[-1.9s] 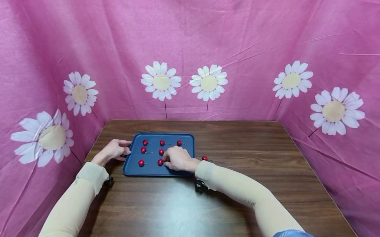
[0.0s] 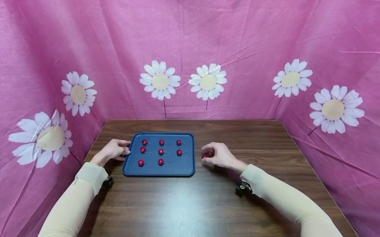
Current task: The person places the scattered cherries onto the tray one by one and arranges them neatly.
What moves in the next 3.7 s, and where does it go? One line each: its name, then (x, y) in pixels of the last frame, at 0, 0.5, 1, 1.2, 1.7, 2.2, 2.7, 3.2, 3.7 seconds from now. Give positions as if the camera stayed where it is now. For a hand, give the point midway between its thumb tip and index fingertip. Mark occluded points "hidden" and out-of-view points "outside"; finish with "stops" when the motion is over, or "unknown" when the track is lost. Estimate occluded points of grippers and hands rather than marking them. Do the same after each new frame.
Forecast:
red cherry with stem: (204, 157) (204, 157) (204, 158) (204, 158) (203, 158) (196, 154) (184, 156) (179, 161) (180, 162)
right hand: (206, 157) (211, 161) (210, 161) (211, 161) (211, 161) (203, 158) (190, 159) (186, 164) (187, 165)

